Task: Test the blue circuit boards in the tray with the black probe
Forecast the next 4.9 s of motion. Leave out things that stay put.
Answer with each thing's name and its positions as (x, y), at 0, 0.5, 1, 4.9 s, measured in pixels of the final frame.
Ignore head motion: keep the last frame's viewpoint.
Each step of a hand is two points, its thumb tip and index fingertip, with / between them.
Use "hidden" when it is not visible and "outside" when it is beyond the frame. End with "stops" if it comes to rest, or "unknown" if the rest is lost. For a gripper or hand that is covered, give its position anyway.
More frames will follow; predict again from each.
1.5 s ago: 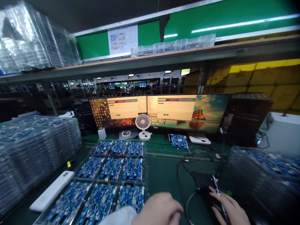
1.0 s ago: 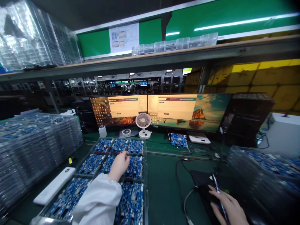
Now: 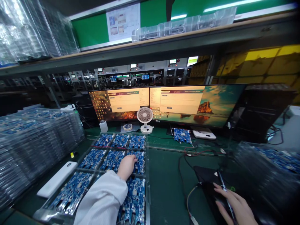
left hand: (135, 159)/(136, 162) (136, 158)/(136, 162) (135, 159)/(136, 162) (130, 162)/(136, 161)

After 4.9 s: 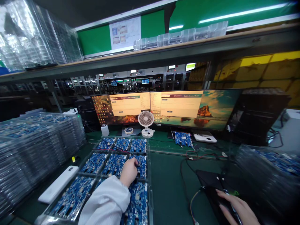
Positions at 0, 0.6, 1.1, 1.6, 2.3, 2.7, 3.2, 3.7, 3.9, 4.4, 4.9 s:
black pen-like probe: (228, 198) (229, 197) (230, 198) (230, 198) (231, 199) (234, 204) (235, 208) (194, 198) (188, 201) (180, 217) (184, 222)
yellow-wired cable with white connector: (193, 198) (193, 198) (193, 198) (193, 198) (193, 198) (193, 198) (193, 198) (190, 214) (196, 221) (182, 199) (163, 187)
red and black power cable: (182, 174) (182, 174) (182, 174) (182, 174) (182, 174) (182, 174) (182, 174) (185, 187) (182, 190) (167, 185) (171, 179)
left hand: (132, 167)/(137, 165) (131, 167)/(136, 165) (130, 167)/(133, 165) (129, 164)/(132, 164) (126, 160)/(127, 162) (135, 173)/(140, 177) outside outside outside (160, 220)/(163, 214) (156, 197)/(156, 209)

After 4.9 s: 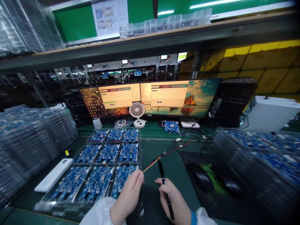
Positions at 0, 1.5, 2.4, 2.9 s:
black pen-like probe: (165, 189) (163, 181) (203, 171) (194, 171)
yellow-wired cable with white connector: (150, 166) (152, 171) (172, 175) (172, 175)
red and black power cable: (157, 159) (165, 161) (170, 165) (170, 165)
left hand: (144, 174)/(144, 184) (144, 181)/(146, 182) (131, 190)/(135, 179) unknown
right hand: (167, 192)/(159, 195) (159, 184)/(154, 180) (195, 168)/(195, 166) (188, 170)/(186, 169)

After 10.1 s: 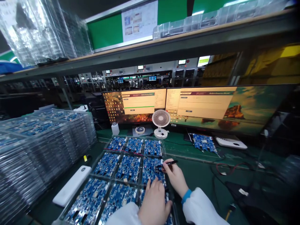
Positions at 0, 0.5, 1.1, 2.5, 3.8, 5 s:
black pen-like probe: (168, 164) (166, 165) (167, 164) (195, 207) (236, 216) (218, 220)
red and black power cable: (213, 187) (213, 187) (213, 187) (213, 187) (213, 187) (211, 203)
red and black test cable with plugs: (125, 153) (125, 153) (125, 153) (125, 153) hidden (115, 174)
left hand: (169, 201)/(164, 184) (168, 201)/(165, 185) (169, 198)/(165, 184) (181, 219)/outside unknown
right hand: (164, 162)/(164, 165) (162, 163)/(163, 165) (163, 162)/(164, 165) (185, 207)/(183, 210) (231, 215)/(220, 210) outside

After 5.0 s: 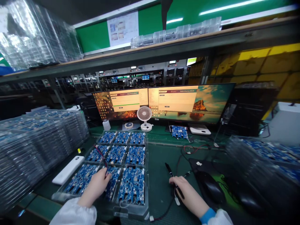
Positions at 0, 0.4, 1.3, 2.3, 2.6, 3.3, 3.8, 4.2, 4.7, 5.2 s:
black pen-like probe: (175, 181) (175, 178) (168, 180) (171, 183) (170, 185) (175, 176) (176, 175) (176, 176) (179, 172) (180, 172)
clear tray of blue circuit boards: (116, 161) (116, 161) (128, 161) (130, 163) stops
yellow-wired cable with white connector: (180, 179) (180, 179) (180, 179) (180, 179) (180, 179) (179, 173) (180, 172) (168, 176) stops
red and black power cable: (177, 174) (179, 172) (174, 169) (177, 171) (176, 171) (178, 165) (168, 159) (167, 157) stops
red and black test cable with plugs: (104, 159) (104, 156) (105, 156) (91, 159) (94, 159) (97, 156) stops
left hand: (109, 173)/(108, 178) (100, 173)/(104, 173) (110, 169)/(114, 167) (87, 173)/(90, 174) (88, 168)/(92, 168) (172, 193)/(171, 181) (149, 167)/(150, 167) (164, 187)/(166, 183) (156, 182)/(159, 182) (156, 185)/(160, 185)
right hand: (178, 191)/(169, 187) (177, 190)/(170, 185) (166, 184)/(164, 186) (169, 189)/(168, 190) (168, 188)/(166, 189) (173, 182)/(168, 178) (175, 177)/(170, 178) (174, 178)/(169, 180) (175, 174)/(172, 173) (176, 174)/(174, 173)

